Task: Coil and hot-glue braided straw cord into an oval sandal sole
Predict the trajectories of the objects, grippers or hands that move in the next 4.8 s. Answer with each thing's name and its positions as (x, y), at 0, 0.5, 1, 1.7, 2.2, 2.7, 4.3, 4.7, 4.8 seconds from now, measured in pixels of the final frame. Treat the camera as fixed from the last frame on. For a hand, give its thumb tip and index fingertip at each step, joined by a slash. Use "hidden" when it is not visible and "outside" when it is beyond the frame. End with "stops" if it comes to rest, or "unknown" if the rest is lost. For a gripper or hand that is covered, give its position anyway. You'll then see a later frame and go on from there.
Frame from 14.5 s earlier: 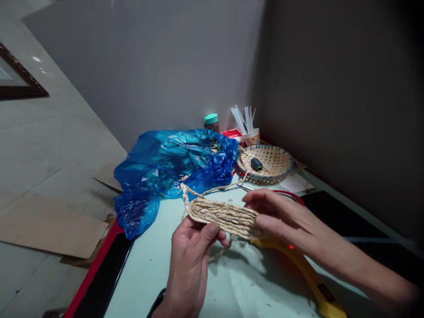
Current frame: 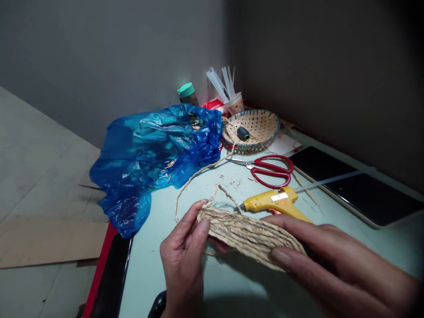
coiled straw cord sandal sole: (249, 238) (261, 270) (257, 258) (251, 252) (242, 248) (240, 239) (220, 241) (223, 242) (223, 241)
left hand: (206, 217)/(201, 203) (224, 227)/(223, 217) (225, 220)/(218, 212) (214, 219)/(207, 209) (215, 217)/(206, 208) (214, 212)/(208, 204) (210, 214)/(198, 200) (211, 211)/(201, 197) (209, 211)/(199, 194)

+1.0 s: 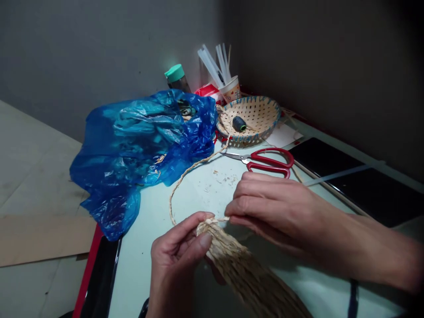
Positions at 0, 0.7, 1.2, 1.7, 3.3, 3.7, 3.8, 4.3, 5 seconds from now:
coiled straw cord sandal sole: (250, 276) (244, 265) (235, 258) (233, 248) (209, 252) (213, 252) (213, 251) (214, 250) (210, 266)
left hand: (214, 229)/(208, 217) (203, 226)/(196, 213) (205, 222)/(196, 211) (204, 217)/(198, 207) (198, 220)/(186, 203) (200, 217)/(190, 198) (198, 217)/(187, 195) (199, 214)/(186, 194) (191, 217)/(183, 198)
right hand: (236, 215)/(229, 223) (246, 232)/(259, 257) (244, 240)/(256, 263) (240, 234)/(233, 245) (224, 270)/(198, 236) (224, 266)/(203, 236) (225, 260)/(204, 231) (237, 232)/(215, 199) (234, 244)/(220, 246)

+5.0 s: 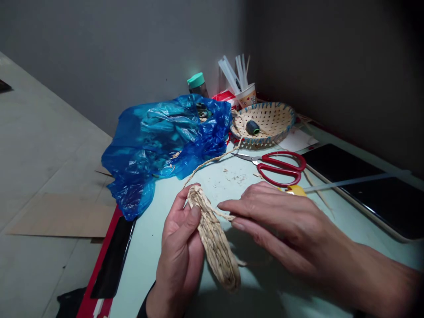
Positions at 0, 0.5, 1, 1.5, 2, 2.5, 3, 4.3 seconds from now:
coiled straw cord sandal sole: (214, 238) (217, 244) (217, 242) (219, 242) (224, 252) (224, 239) (226, 242) (228, 236)
left hand: (201, 199)/(195, 183) (212, 205)/(211, 198) (215, 206)/(216, 203) (216, 207)/(214, 201) (231, 216)/(230, 221) (237, 233)/(240, 233) (245, 230)/(243, 220) (241, 239)/(235, 236)
right hand: (237, 221)/(224, 222) (246, 240)/(234, 244) (242, 240)/(237, 254) (239, 215)/(231, 214) (236, 221)/(235, 225) (234, 241)/(211, 210) (229, 243)/(207, 216) (239, 230)/(263, 244)

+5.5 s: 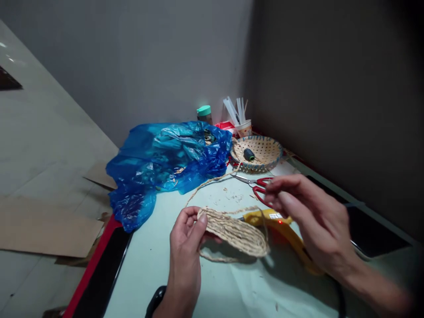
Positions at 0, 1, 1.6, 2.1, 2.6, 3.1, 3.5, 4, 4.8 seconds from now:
coiled straw cord sandal sole: (233, 232) (228, 212) (239, 212) (243, 215) (243, 219) (234, 221) (231, 217) (244, 208) (239, 218)
left hand: (208, 211)/(206, 212) (203, 214)/(199, 215) (201, 222)/(216, 211) (198, 215)/(225, 229) (209, 223)/(228, 260) (203, 223)/(227, 252) (178, 215)/(205, 207) (173, 204)/(168, 223) (190, 210)/(192, 205)
right hand: (280, 194)/(273, 199) (248, 202)/(247, 227) (259, 190)/(273, 221) (260, 192)/(275, 219) (260, 194)/(276, 223) (258, 195)/(267, 225) (257, 191)/(270, 224) (271, 185)/(280, 215) (261, 198)/(274, 226)

